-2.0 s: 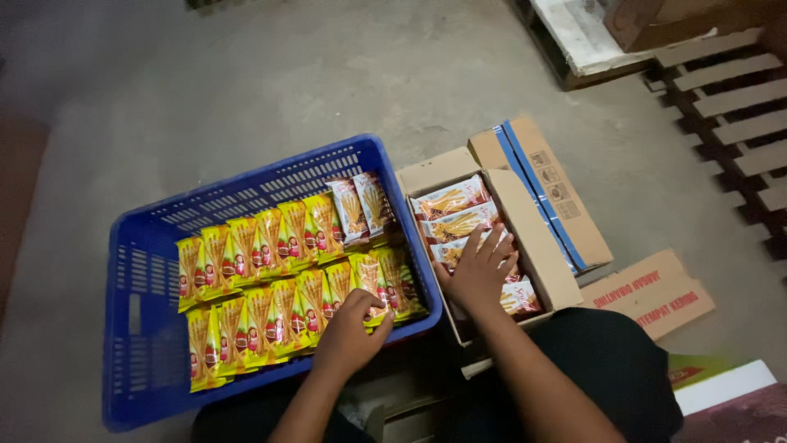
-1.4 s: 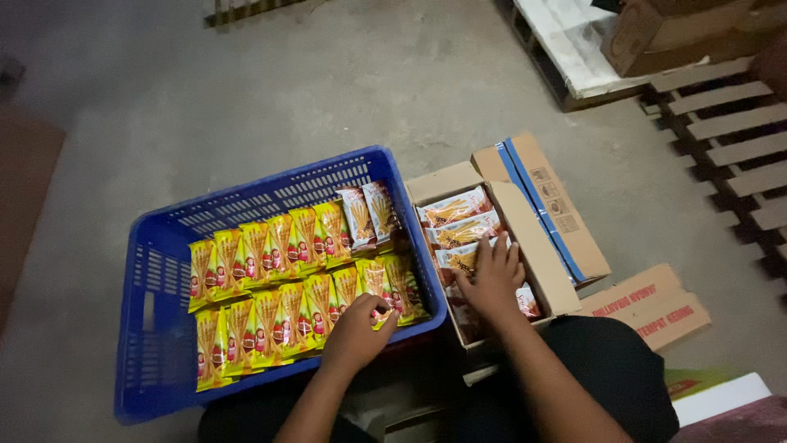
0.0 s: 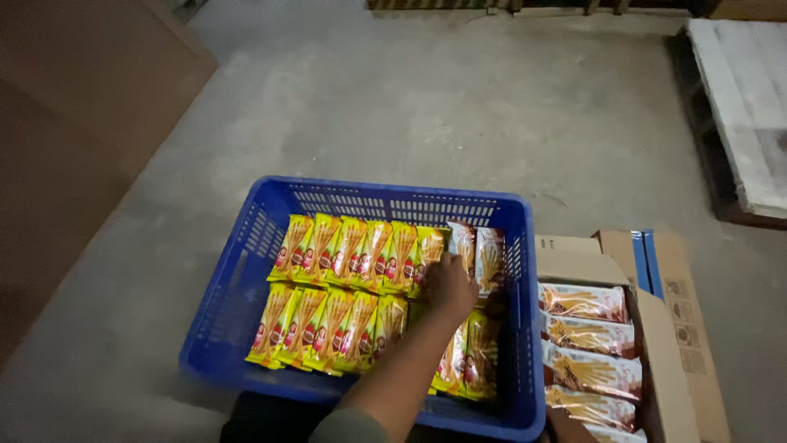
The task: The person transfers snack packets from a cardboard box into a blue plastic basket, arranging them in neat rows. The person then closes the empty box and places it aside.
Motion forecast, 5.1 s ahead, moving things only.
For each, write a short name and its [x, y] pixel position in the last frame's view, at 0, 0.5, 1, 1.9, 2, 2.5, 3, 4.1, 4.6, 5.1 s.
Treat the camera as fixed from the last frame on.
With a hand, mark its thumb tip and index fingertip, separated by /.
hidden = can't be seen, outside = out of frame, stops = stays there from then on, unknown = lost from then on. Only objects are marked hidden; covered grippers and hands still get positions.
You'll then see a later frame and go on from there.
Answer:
white and brown snack packet: [461, 246] [460, 251] [460, 250] [436, 259] [428, 270] [507, 404] outside [601, 411] [585, 401] [581, 396]
left hand: [473, 283]/[461, 265] [466, 282]/[454, 263] [474, 283]/[450, 261] [431, 289]/[415, 265] [422, 306]/[406, 275] [478, 435]/[481, 391] outside/[551, 442] [492, 394]/[490, 368] [495, 391]/[491, 369] [495, 398]/[492, 375]

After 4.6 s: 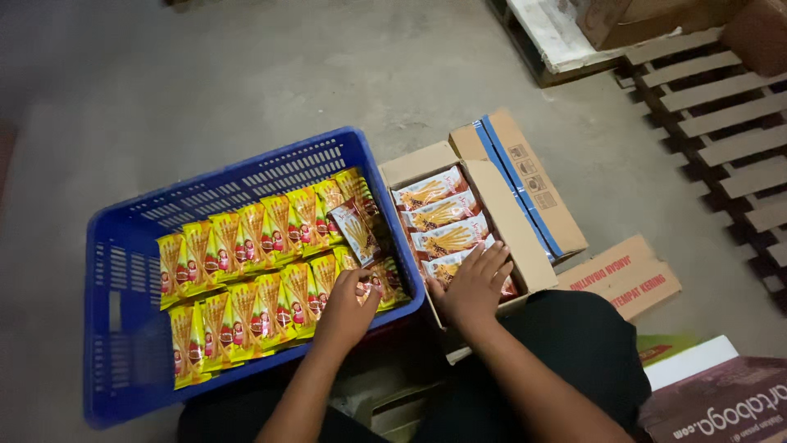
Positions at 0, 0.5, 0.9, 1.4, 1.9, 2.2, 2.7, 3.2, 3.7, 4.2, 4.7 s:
white and brown snack packet: [355, 233] [355, 233] [355, 233] [349, 228] [359, 222] [360, 219] [348, 222] [399, 293] [459, 313] [465, 290] [473, 289]
left hand: [375, 288]/[372, 275] [375, 293]/[371, 279] [366, 287]/[367, 280] [360, 245]/[340, 248] [379, 242]/[344, 243] [361, 247]/[343, 238] [352, 242]/[339, 236] [377, 329]/[376, 293] [443, 360]/[439, 308] [480, 352]/[460, 304] [466, 353]/[454, 305]
right hand: [429, 280]/[482, 247] [429, 278]/[480, 247] [449, 290]/[453, 279] [443, 297]/[444, 293] [452, 297]/[455, 293] [452, 296]/[450, 289] [446, 295]/[447, 288] [447, 298]/[445, 267] [494, 332]/[482, 299] [493, 302]/[481, 273] [525, 322]/[500, 272]

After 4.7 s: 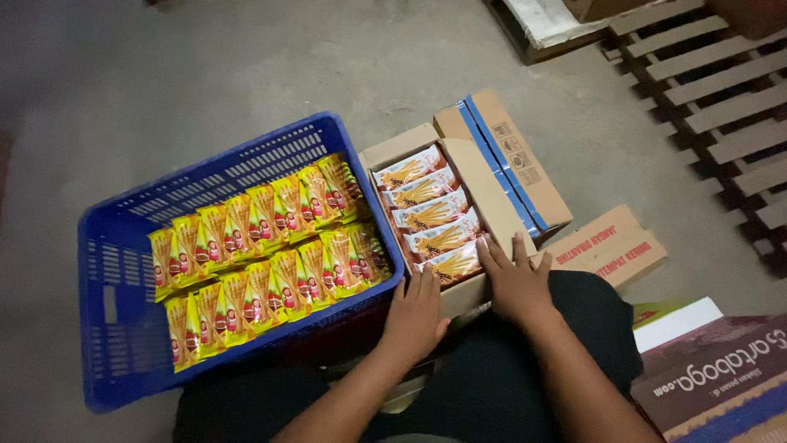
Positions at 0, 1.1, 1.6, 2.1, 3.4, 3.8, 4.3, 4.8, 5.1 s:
cardboard box of snack packets: [434, 218] [434, 219] [433, 214] [438, 220] [441, 223] [433, 217] [427, 216] [454, 208] [469, 204]
left hand: [448, 323]/[436, 279] [429, 297]/[439, 270] [434, 303]/[438, 272] [427, 163]/[424, 152] [434, 209]/[408, 181] [458, 256]/[430, 226] [447, 276]/[430, 246] [455, 253]/[431, 222] [448, 222]/[416, 209]
right hand: [505, 291]/[479, 244] [497, 267]/[498, 251] [480, 290]/[458, 256] [480, 267]/[473, 250] [487, 249]/[478, 235] [534, 221]/[536, 211] [467, 242]/[468, 228] [497, 211]/[511, 208] [516, 204]/[525, 206]

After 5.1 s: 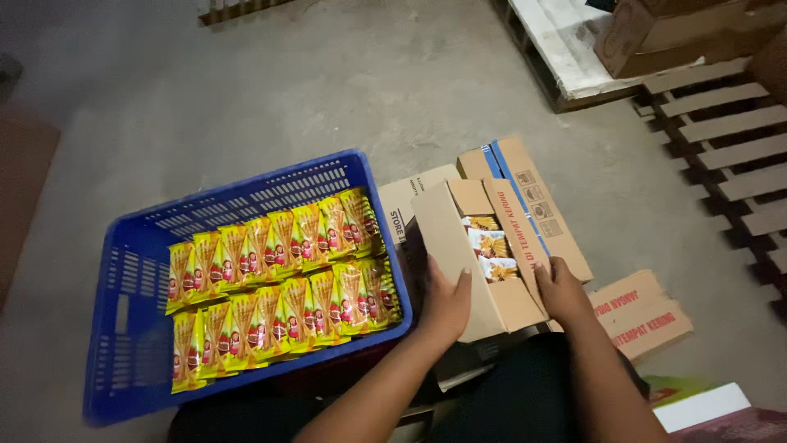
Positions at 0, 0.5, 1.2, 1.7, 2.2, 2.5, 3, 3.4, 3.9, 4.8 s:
cardboard box of snack packets: [488, 252] [477, 254] [476, 253] [479, 256] [536, 170] [556, 171] [558, 174] [574, 174] [561, 188] [561, 188]
empty cardboard box with red print: [637, 315] [637, 315] [637, 315] [637, 315] [637, 315] [637, 315] [637, 315] [637, 315] [625, 321] [652, 204]
left hand: [465, 273]/[434, 255] [470, 275]/[466, 259] [475, 285]/[444, 251] [485, 277]/[431, 250] [535, 210]/[482, 179] [558, 225]/[516, 185] [564, 218]/[525, 185] [575, 229]/[556, 198] [593, 321]/[586, 296] [557, 281]/[549, 223]
right hand: [537, 261]/[546, 263] [512, 265]/[523, 263] [517, 262]/[527, 256] [500, 254]/[518, 255] [566, 184]/[583, 176] [584, 180]/[594, 174] [583, 185]/[590, 181] [651, 246]/[654, 237] [623, 338]/[641, 363] [656, 279]/[712, 241]

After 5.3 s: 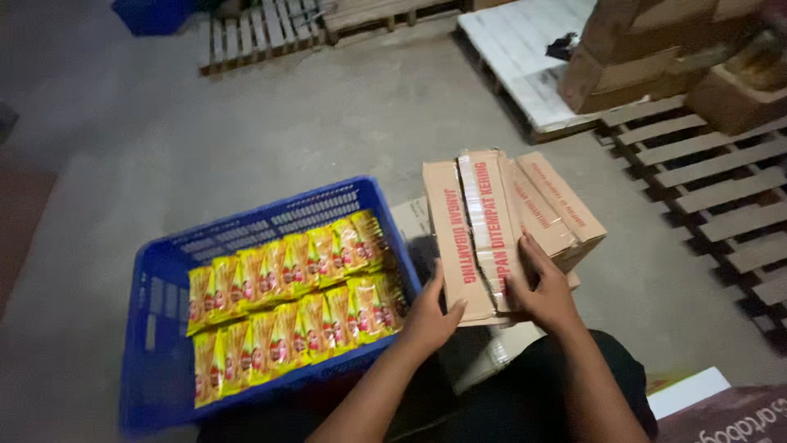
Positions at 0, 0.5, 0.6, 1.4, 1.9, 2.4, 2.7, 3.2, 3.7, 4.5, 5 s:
empty cardboard box with red print: [477, 237] [476, 241] [476, 242] [492, 240] [488, 243] [495, 243] [492, 239] [484, 237] [487, 240] [485, 243] [485, 247]
left hand: [463, 305]/[440, 261] [491, 304]/[456, 268] [493, 303]/[456, 268] [502, 314]/[503, 283] [503, 298]/[496, 271] [486, 272]/[471, 269] [486, 292]/[469, 272] [492, 277]/[480, 263] [498, 285]/[508, 288] [487, 312]/[487, 310] [495, 306]/[491, 307]
right hand: [506, 277]/[517, 239] [512, 262]/[507, 247] [513, 258]/[508, 243] [559, 271]/[556, 252] [532, 256]/[526, 256] [559, 251]/[553, 247] [556, 253]/[550, 246] [532, 268]/[522, 250] [524, 275]/[527, 261] [536, 304]/[523, 288] [543, 303]/[522, 294]

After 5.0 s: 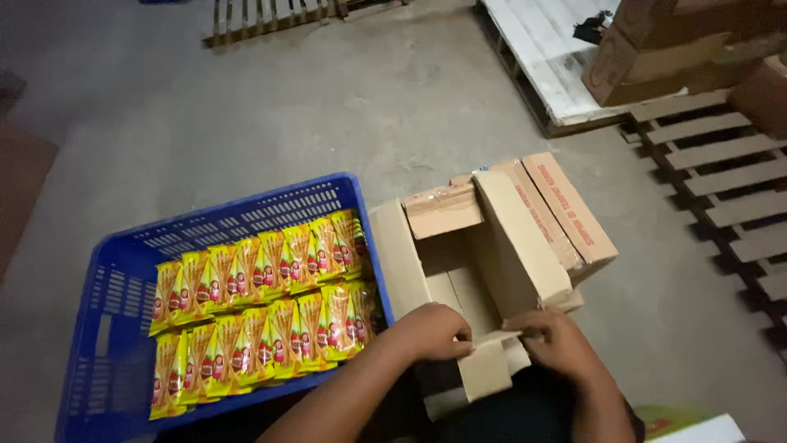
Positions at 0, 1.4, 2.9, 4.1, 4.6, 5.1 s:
empty cardboard box with red print: [465, 273] [460, 257] [444, 283] [320, 221] stops
yellow snack packet: hidden hidden [159, 292] [86, 296] [145, 288] [122, 275]
left hand: [467, 347]/[465, 345] [396, 211]/[414, 195] [342, 325]/[342, 305] [167, 306]/[163, 307] [195, 304]/[171, 300] [174, 309]/[165, 287]
right hand: [527, 341]/[503, 329] [550, 296]/[549, 290] [517, 309]/[511, 288] unknown

